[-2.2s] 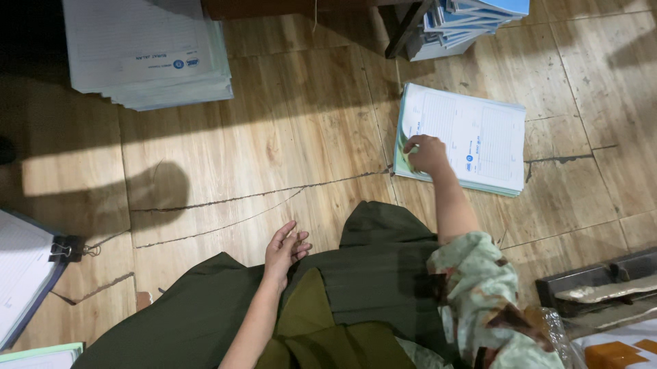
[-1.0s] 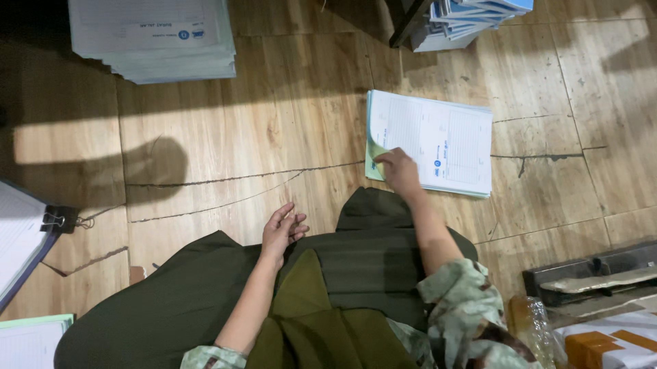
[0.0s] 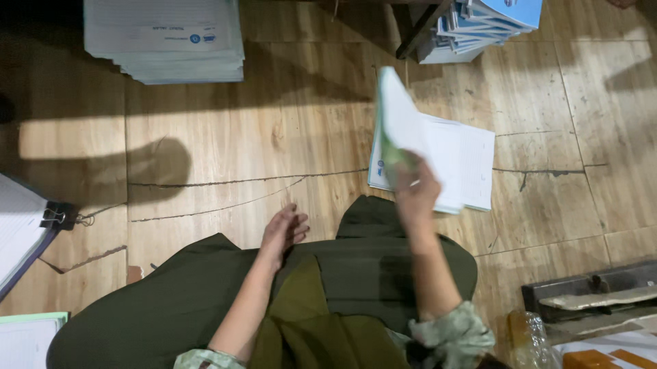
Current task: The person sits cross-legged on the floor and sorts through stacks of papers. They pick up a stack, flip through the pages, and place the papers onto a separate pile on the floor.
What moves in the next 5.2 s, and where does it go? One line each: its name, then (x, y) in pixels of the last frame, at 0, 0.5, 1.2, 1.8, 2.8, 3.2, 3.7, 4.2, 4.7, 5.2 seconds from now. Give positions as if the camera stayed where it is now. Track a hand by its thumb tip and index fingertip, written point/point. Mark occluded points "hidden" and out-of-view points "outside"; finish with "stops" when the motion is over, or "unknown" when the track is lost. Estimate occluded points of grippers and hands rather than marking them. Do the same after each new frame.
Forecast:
stack of white and green printed forms: (411, 138) (281, 192) (285, 200) (292, 174) (297, 189) (294, 174) (289, 155) (295, 153) (291, 180) (301, 189)
left hand: (292, 210)/(294, 205) (231, 203)/(219, 187) (222, 207)/(213, 191) (246, 207)/(221, 195) (247, 196)/(239, 184) (222, 219)/(205, 187) (258, 200)/(236, 165) (231, 188)/(227, 174) (227, 189)/(194, 162) (237, 196)/(228, 188)
right hand: (400, 166)/(405, 151) (362, 174)/(361, 170) (351, 178)/(349, 174) (339, 190)/(357, 185) (340, 189)/(353, 176) (366, 202)/(371, 175) (322, 181)/(333, 155) (348, 181)/(352, 167) (348, 174)/(359, 157) (361, 190)/(379, 174)

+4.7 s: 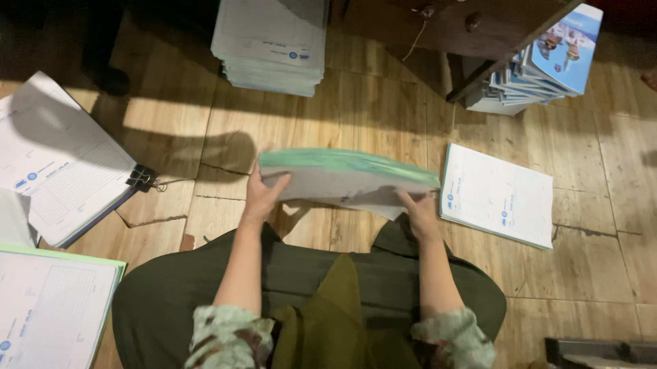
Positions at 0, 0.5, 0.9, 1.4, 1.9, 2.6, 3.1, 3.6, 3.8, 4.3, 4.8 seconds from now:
stack of white and green printed forms: (347, 184) (353, 194) (338, 190) (366, 170) (351, 173) (350, 183) (370, 160) (348, 179) (350, 194) (353, 204) (353, 204)
left hand: (297, 178)/(272, 152) (302, 186)/(294, 179) (308, 200)/(296, 180) (297, 197)/(285, 169) (295, 163)/(275, 150) (314, 203)/(303, 178) (296, 200)/(290, 176) (294, 172)/(277, 158) (301, 191)/(279, 159) (296, 203)/(285, 193) (297, 203)/(288, 196)
right hand: (396, 190)/(406, 178) (405, 206)/(422, 196) (369, 203)/(381, 184) (420, 214)/(423, 202) (404, 184)/(415, 172) (373, 204)/(388, 190) (418, 209)/(420, 197) (404, 186)/(411, 174) (404, 210)/(417, 191) (402, 204)/(405, 209) (430, 199)/(440, 193)

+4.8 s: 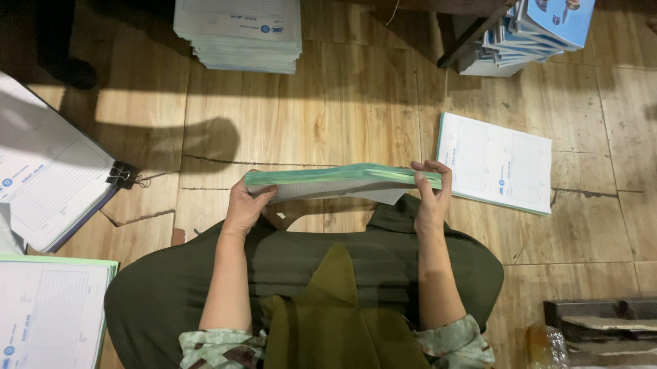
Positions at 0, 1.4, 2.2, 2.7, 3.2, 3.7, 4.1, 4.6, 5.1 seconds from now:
stack of white and green printed forms: (341, 184) (331, 157) (332, 169) (357, 167) (358, 142) (355, 137) (368, 157) (357, 146) (367, 127)
left hand: (283, 188)/(272, 181) (305, 182)/(298, 188) (306, 172)/(293, 164) (303, 174)/(296, 152) (332, 185)/(320, 147) (318, 175)/(314, 157) (313, 168)/(311, 143) (331, 185)/(314, 159) (319, 178)/(316, 159)
right hand: (420, 173)/(431, 165) (404, 126)/(426, 117) (350, 183)/(362, 178) (401, 179)/(403, 162) (359, 175)/(378, 163) (370, 178)/(371, 177) (404, 178)/(399, 173) (354, 176)/(369, 172) (379, 179)/(381, 181)

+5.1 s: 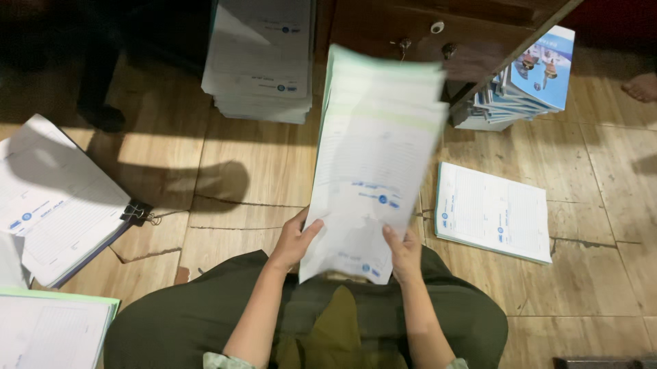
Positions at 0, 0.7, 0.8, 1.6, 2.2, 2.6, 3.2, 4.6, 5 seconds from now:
stack of white and green printed forms: (370, 174) (367, 194) (374, 195) (382, 232) (384, 228) (366, 215) (348, 216) (345, 217) (337, 204)
left hand: (324, 221)/(321, 202) (313, 185)/(317, 183) (320, 188)/(324, 179) (345, 243)/(335, 220) (343, 242)/(332, 221) (292, 215)/(278, 202) (291, 220)/(281, 210) (297, 229)/(286, 212) (308, 222)/(297, 229)
right hand: (381, 223)/(383, 225) (399, 186)/(413, 183) (413, 205)/(426, 185) (390, 244)/(402, 228) (358, 226)/(356, 217) (439, 222)/(453, 205) (396, 231)/(411, 216) (394, 227)/(396, 222) (406, 197)/(416, 194)

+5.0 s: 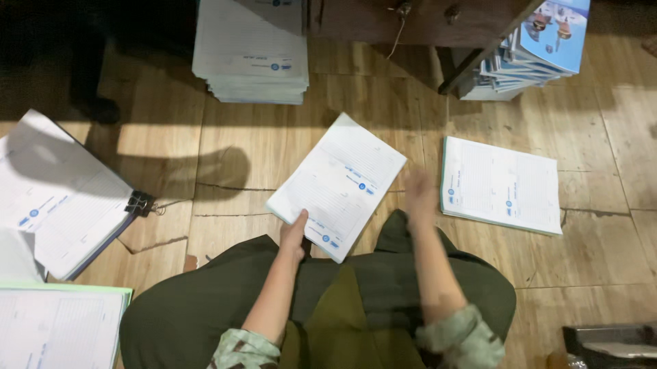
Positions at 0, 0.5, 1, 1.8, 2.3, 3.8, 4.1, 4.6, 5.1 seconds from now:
stack of white and green printed forms: (338, 187) (348, 195) (361, 165) (366, 204) (341, 191) (230, 13) outside (244, 17) (234, 11)
left hand: (309, 206)/(299, 214) (269, 205)/(294, 205) (316, 205)/(309, 185) (327, 226)/(311, 208) (321, 232)/(309, 230) (321, 242)/(322, 224) (327, 242)/(329, 227) (330, 241)/(326, 244) (328, 238)/(302, 243)
right hand: (408, 175)/(419, 172) (371, 218)/(379, 209) (383, 207)/(391, 194) (361, 228)/(371, 219) (363, 215)/(371, 215) (306, 100)/(311, 84) outside (279, 58)/(280, 55) (279, 53)/(278, 54)

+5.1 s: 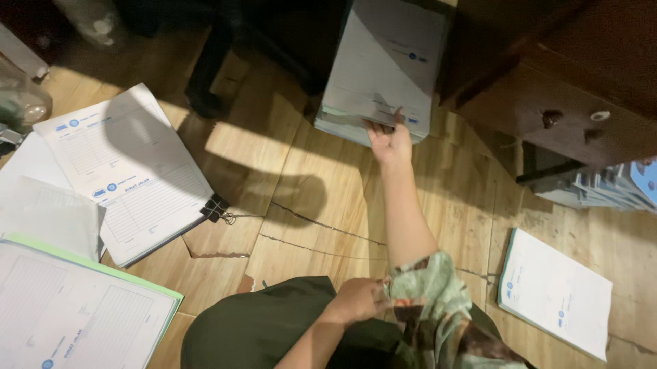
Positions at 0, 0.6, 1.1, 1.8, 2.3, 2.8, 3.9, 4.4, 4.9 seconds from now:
stack of white and green printed forms: (385, 64) (378, 105) stops
stack of white and green printed forms: (555, 293) (555, 293) (554, 284) (514, 272) (436, 267) (430, 265) (412, 263) (407, 249) (402, 250)
left hand: (395, 303)/(370, 300) (382, 301)/(377, 280) (382, 298)/(377, 278) (380, 293)/(377, 275) (384, 265)/(380, 261) (376, 282)/(370, 265) (355, 268)/(344, 258) (357, 262)/(349, 249) (355, 266)/(351, 243)
right hand: (402, 108)/(394, 106) (508, 302)/(492, 310) (523, 296)/(502, 294) (486, 265)/(471, 269) (389, 273)/(383, 289) (376, 280)/(376, 300) (445, 285)/(451, 282) (428, 280)/(443, 264) (433, 277)/(439, 257)

